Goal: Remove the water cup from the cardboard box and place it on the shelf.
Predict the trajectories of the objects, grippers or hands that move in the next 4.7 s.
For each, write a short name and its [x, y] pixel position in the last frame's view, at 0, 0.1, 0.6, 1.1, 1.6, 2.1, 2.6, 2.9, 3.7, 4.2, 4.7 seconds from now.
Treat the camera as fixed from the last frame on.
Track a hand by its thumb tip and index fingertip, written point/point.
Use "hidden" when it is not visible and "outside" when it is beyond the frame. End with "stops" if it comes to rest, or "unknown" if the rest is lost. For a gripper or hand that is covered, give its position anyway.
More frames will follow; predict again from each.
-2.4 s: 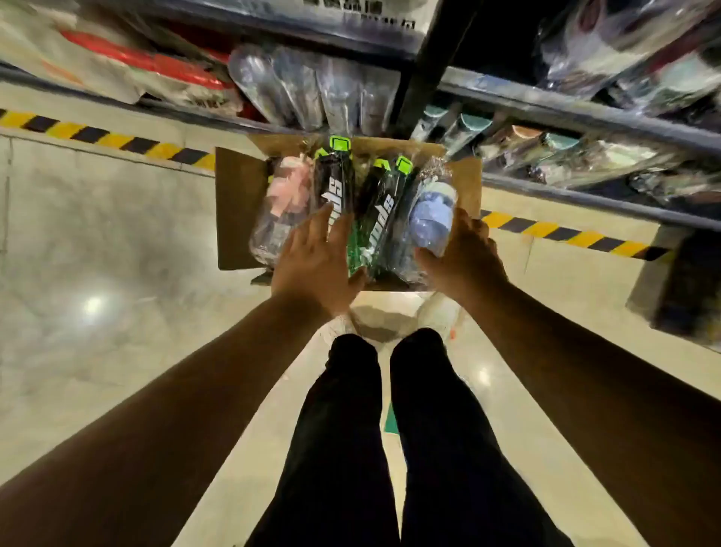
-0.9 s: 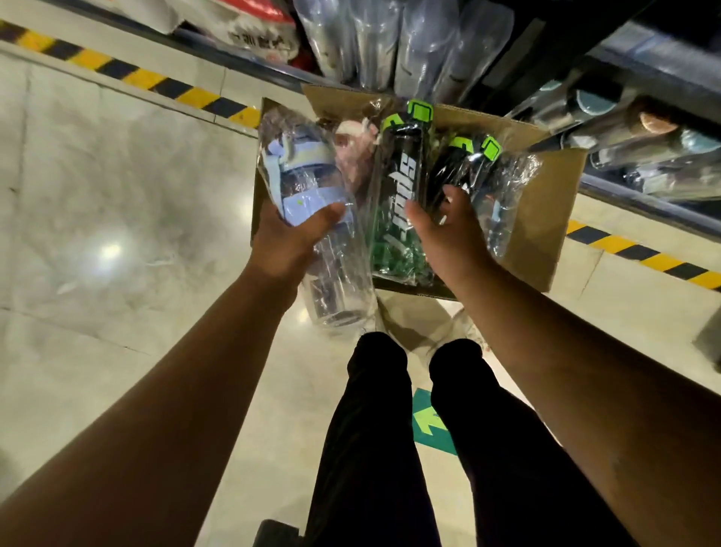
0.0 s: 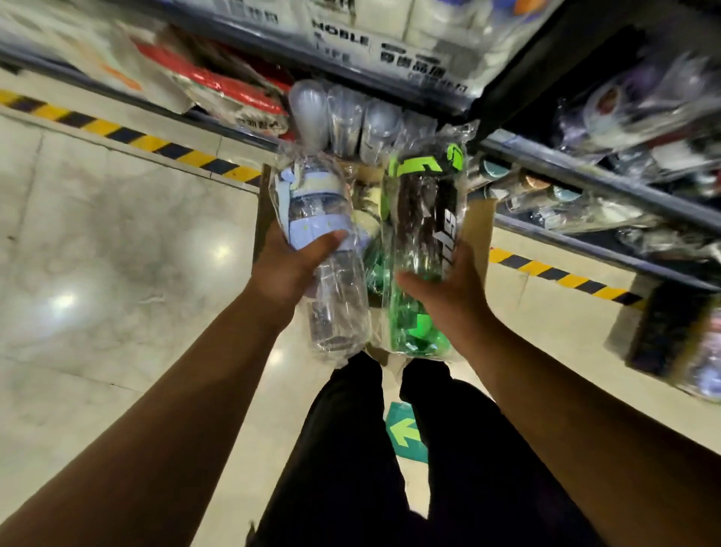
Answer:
clear bottle with lavender lid and band: [323, 254] [340, 249] hidden hidden hidden hidden hidden hidden hidden hidden hidden
green and black sport bottle: [426, 250] [459, 251] hidden hidden hidden hidden hidden hidden hidden hidden hidden
left hand: [342, 234]/[324, 212] [367, 228]/[349, 198] unknown
right hand: [394, 273]/[434, 236] [424, 286]/[471, 232] unknown

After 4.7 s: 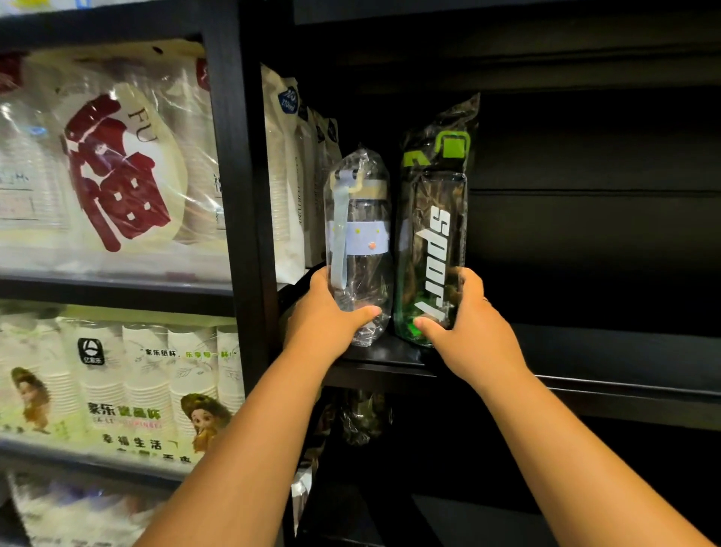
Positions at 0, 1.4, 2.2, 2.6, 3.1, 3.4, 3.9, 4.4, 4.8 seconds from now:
left hand: [378, 305]/[336, 267] outside outside outside outside outside outside outside outside
right hand: [417, 318]/[453, 268] outside outside outside outside outside outside outside unknown

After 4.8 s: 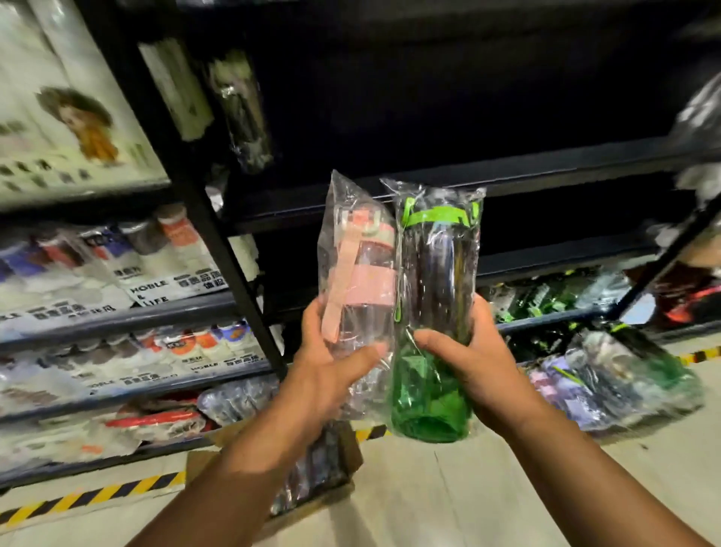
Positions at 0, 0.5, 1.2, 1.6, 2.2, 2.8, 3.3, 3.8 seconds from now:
green and black sport bottle: [435, 316] outside outside outside outside stops
clear bottle with pink band and pink strap: [360, 307] outside outside outside outside outside outside outside
left hand: [385, 340]/[341, 286] [546, 8]/outside outside outside outside outside outside outside
right hand: [419, 330]/[448, 283] outside outside outside outside outside outside outside

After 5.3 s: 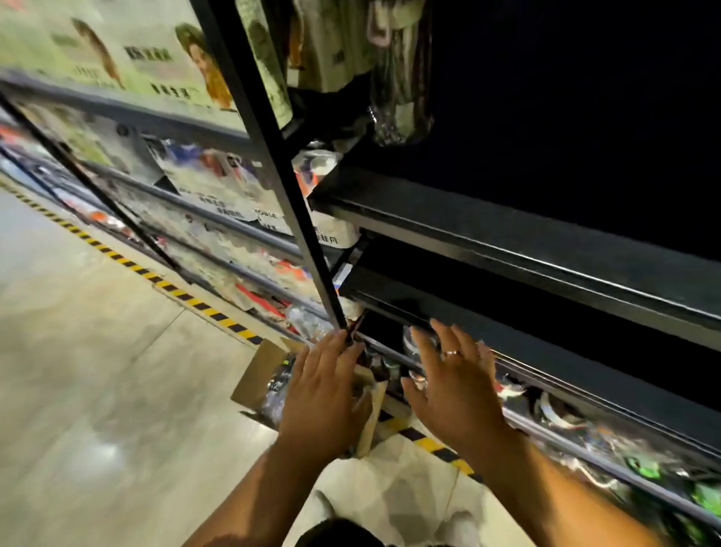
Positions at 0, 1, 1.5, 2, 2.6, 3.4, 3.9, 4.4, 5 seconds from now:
clear bottle with pale yellow lid and band: hidden [302, 388] [302, 388] [302, 388] [301, 389] [286, 371] [254, 349] [240, 455] hidden
smoky gray bottle with orange accents: hidden [351, 411] [351, 411] [351, 411] [350, 409] [320, 390] [284, 374] outside hidden
left hand: [371, 397]/[359, 356] [238, 406]/[240, 373] [288, 409]/[280, 382] [301, 418]/[294, 386] [294, 415]/[294, 390] [281, 397]/[286, 386] [242, 389]/[251, 358] outside/[235, 451] unknown
right hand: [402, 385]/[417, 343] [271, 404]/[294, 377] [306, 414]/[324, 398] [315, 422]/[337, 415] [327, 414]/[356, 412] [304, 393]/[318, 393] [254, 378]/[288, 375] outside/[326, 522] unknown

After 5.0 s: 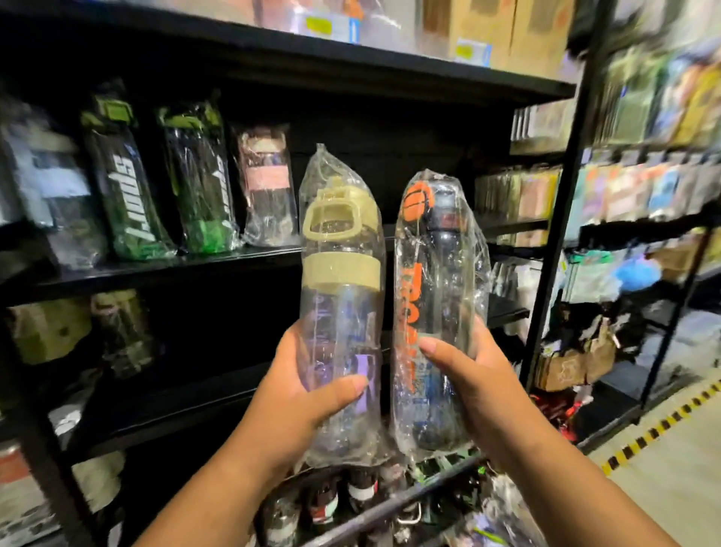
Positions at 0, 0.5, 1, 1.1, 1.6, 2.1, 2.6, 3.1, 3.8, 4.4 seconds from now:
clear bottle with pale yellow lid and band: [341, 316] [313, 228] [256, 220] [249, 223] [232, 229] [303, 194] [384, 175] [352, 198] [339, 204] [339, 204]
smoky gray bottle with orange accents: [435, 316] [385, 194] [333, 170] [325, 177] [320, 179] [322, 177] stops
left hand: [369, 388]/[328, 311] [328, 247]/[304, 213] [300, 221]/[267, 193] [299, 218]/[262, 189] [321, 215]/[271, 185] [357, 215]/[338, 164] [367, 195]/[363, 181] [356, 238]/[353, 240] [350, 252]/[341, 241] [342, 479]/[309, 466]
right hand: [417, 354]/[444, 295] [365, 215]/[388, 184] [318, 191]/[347, 164] [310, 197]/[339, 168] [309, 199]/[338, 177] [358, 169]/[352, 150] [392, 152]/[401, 140] [364, 186]/[382, 171] [370, 224]/[386, 207] [359, 457]/[341, 428]

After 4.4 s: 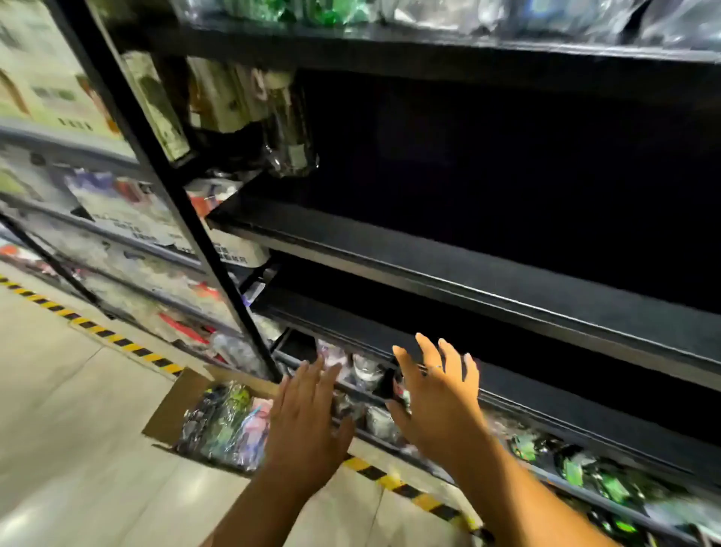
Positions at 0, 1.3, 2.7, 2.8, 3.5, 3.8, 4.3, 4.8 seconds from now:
pink bottle with blue strap: [252, 431] [252, 431] [252, 434] [250, 433] [208, 422] [205, 424] stops
light blue bottle with blue band: hidden hidden [273, 436] [273, 436] [273, 436] [278, 441] [277, 445] [257, 438]
left hand: [350, 422]/[336, 376] [80, 435]/[80, 399] [194, 447]/[201, 434] [194, 447]/[202, 434] [208, 426]/[209, 425] [208, 429]/[206, 428] stops
right hand: [392, 417]/[405, 367] [131, 417]/[142, 388] [231, 446]/[260, 444] [230, 445]/[256, 443] [243, 435]/[264, 438] [251, 454]/[289, 446] [255, 447]/[287, 455] [237, 445]/[260, 450]

